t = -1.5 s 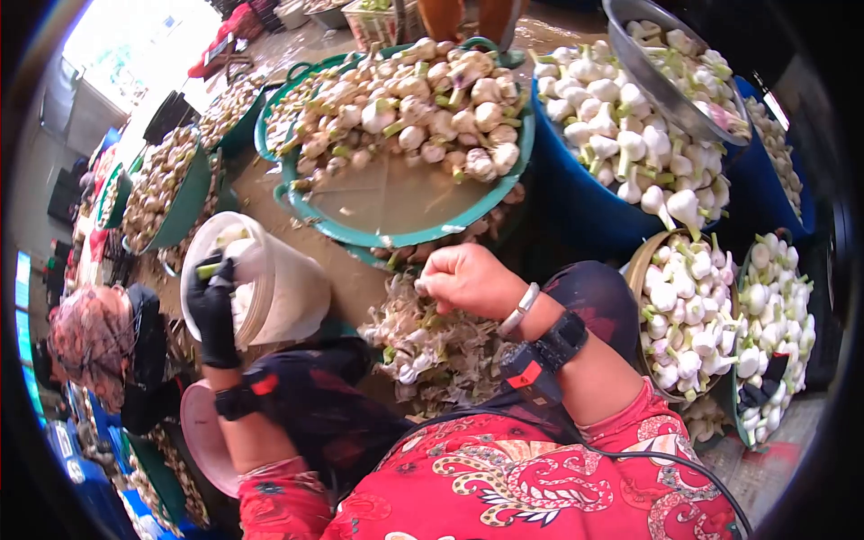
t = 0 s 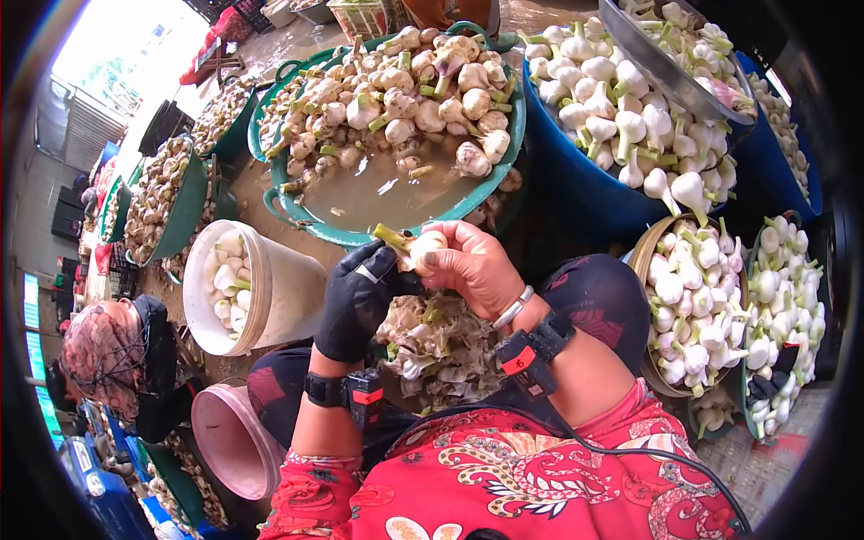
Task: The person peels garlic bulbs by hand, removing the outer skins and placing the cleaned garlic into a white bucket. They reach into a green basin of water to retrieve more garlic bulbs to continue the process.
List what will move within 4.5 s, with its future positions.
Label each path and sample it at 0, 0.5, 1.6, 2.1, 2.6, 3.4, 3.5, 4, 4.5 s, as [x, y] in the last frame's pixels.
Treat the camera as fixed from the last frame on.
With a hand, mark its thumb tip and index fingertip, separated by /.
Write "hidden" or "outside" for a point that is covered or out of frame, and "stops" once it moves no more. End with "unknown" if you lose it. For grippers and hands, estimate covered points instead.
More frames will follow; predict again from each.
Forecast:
garlic bulb with green stem: [424, 251] [430, 262] [434, 273] [429, 262] [420, 284] [220, 264] hidden hidden hidden
garlic bulb with green stem: [471, 159] [471, 159] [471, 159] [471, 159] [471, 159] [471, 159] [471, 159] [471, 159] [444, 224]
left hand: [401, 272]/[405, 254] [407, 266]/[405, 253] [400, 284]/[409, 263] [390, 286]/[384, 243] [383, 277]/[394, 264] [214, 289]/[211, 263] [227, 291]/[222, 265] [464, 182]/[456, 155] [418, 236]/[418, 217]
right hand: [428, 253]/[423, 231] [439, 234]/[429, 256] [433, 259]/[429, 279] [438, 248]/[416, 262] [422, 257]/[416, 254] [429, 263]/[423, 263] [441, 239]/[436, 237] [478, 212]/[471, 209] [446, 245]/[449, 181]

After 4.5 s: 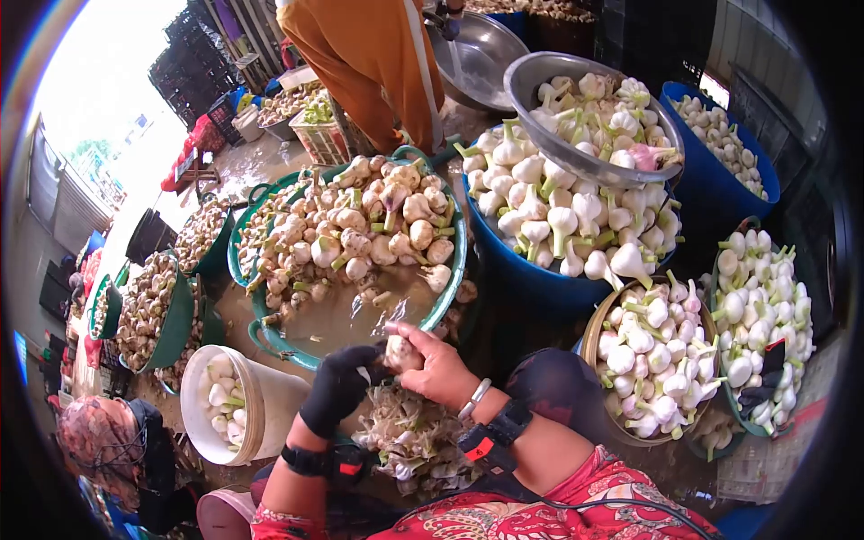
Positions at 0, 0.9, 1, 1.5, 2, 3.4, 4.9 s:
garlic bulb with green stem: [401, 352] [386, 370] [386, 374] [384, 379] [390, 385] [390, 410] hidden
left hand: [379, 367]/[378, 351] [353, 375]/[359, 360] [352, 378]/[359, 364] [358, 384]/[364, 373] [365, 391]/[371, 381] [360, 401]/[367, 393] [255, 391]/[251, 367]
right hand: [402, 373]/[397, 321] [376, 399]/[380, 353] [379, 393]/[382, 353] [377, 395]/[377, 356] [394, 371]/[380, 368] [380, 388]/[375, 380] [394, 428]/[392, 425]

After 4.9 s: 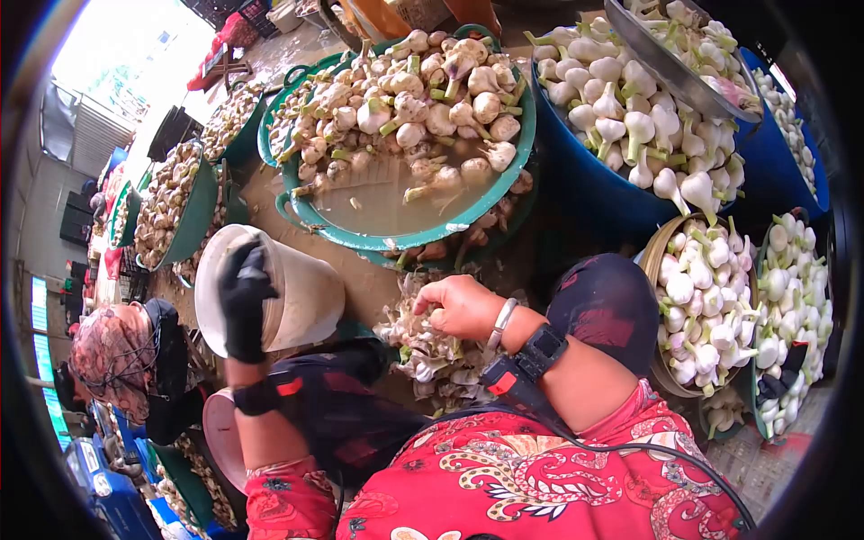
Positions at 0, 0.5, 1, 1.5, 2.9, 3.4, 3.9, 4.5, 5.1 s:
garlic bulb with long green stem: [445, 181] [429, 166] [425, 251] [432, 254] [442, 299] [423, 302] [384, 280] [398, 261] [411, 279]
left hand: [276, 265]/[274, 236] [405, 192]/[410, 179] [395, 252]/[406, 238] [398, 258]/[409, 245] [411, 292]/[416, 279] [396, 308]/[403, 281] [369, 286]/[371, 268] [400, 289]/[395, 263] [401, 295]/[396, 276]
right hand: [435, 318]/[432, 315] [451, 244]/[455, 197] [418, 277]/[426, 222] [428, 266]/[427, 240] [440, 267]/[421, 296] [430, 277]/[417, 285] [440, 345]/[439, 337] [437, 272]/[432, 255] [437, 277]/[434, 265]

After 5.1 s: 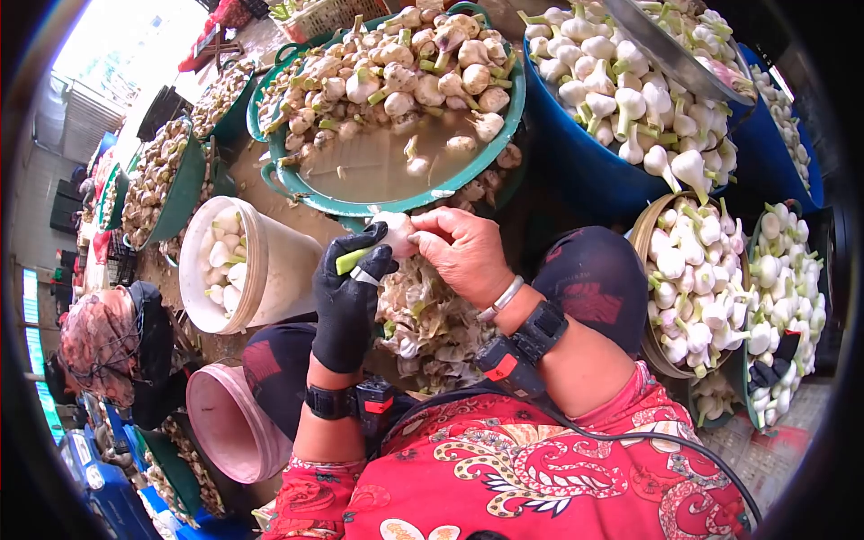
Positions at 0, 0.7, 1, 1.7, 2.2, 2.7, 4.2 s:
garlic bulb with long green stem: [393, 235] [415, 281] [221, 251] hidden hidden hidden hidden
small garlic bulb: [417, 166] [417, 166] [417, 166] [406, 161] [384, 246] [369, 266] [363, 281]
left hand: [382, 253]/[378, 235] [398, 305]/[395, 287] [221, 265]/[219, 243] [404, 165]/[409, 150] [380, 254]/[386, 225] [367, 292]/[364, 240] [373, 303]/[359, 245]
right hand: [420, 236]/[417, 223] [449, 203]/[448, 206] [438, 262]/[433, 257] [439, 208]/[439, 178] [396, 245]/[388, 237] [399, 264]/[394, 260] [383, 287]/[380, 277]

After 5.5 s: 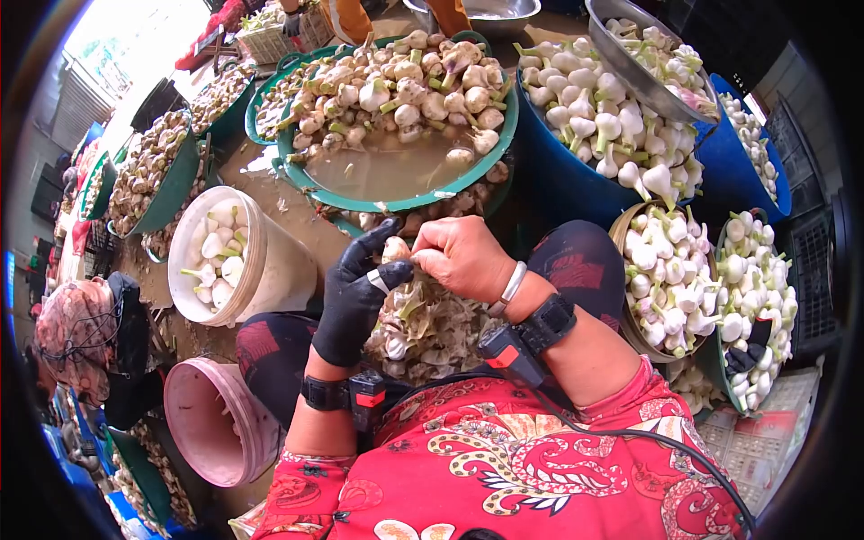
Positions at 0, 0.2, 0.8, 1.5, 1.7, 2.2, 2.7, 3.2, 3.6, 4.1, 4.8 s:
small garlic bulb: [396, 252] [402, 258] [392, 251] [404, 253] [408, 262] [422, 251] [418, 263] [408, 273] [405, 270] [395, 274] hidden
left hand: [402, 268]/[390, 227] [410, 274]/[406, 237] [378, 258]/[388, 223] [411, 277]/[395, 226] [418, 281]/[408, 233] [392, 272]/[392, 244] [409, 270]/[410, 246] [403, 270]/[411, 245] [404, 272]/[409, 248] [383, 284]/[402, 244] [203, 297]/[204, 275]
right hand: [418, 255]/[421, 254] [421, 258]/[427, 258] [429, 262]/[431, 254] [423, 254]/[428, 258] [419, 261]/[423, 267] [426, 256]/[428, 267] [432, 258]/[428, 264] [421, 259]/[427, 264] [412, 265]/[423, 283] [425, 237]/[431, 251] [425, 263]/[430, 261]

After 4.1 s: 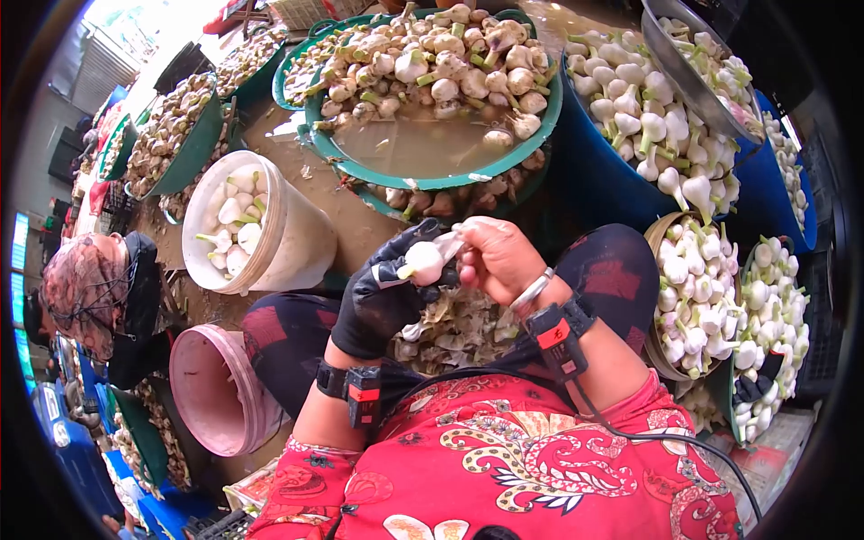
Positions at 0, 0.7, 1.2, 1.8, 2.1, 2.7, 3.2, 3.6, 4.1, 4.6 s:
garlic bulb with green stem: [497, 140] [497, 140] [506, 134] [467, 173] [459, 184] [468, 191] [471, 190] [470, 229] [468, 227] [432, 204]
left hand: [410, 274]/[433, 231] [214, 270]/[216, 247] [513, 143]/[508, 130] [422, 170]/[425, 151] [435, 173]/[444, 164] [438, 193]/[445, 184] [433, 205]/[446, 194] [437, 211]/[442, 192] [441, 222]/[448, 206] [404, 212]/[408, 190]
right hand: [458, 225]/[464, 240] [455, 251]/[460, 249] [514, 162]/[505, 147] [455, 192]/[464, 155] [454, 207]/[460, 159] [477, 179]/[460, 174] [471, 188]/[466, 170] [473, 235]/[461, 238] [469, 184]/[457, 197] [450, 213]/[449, 201]

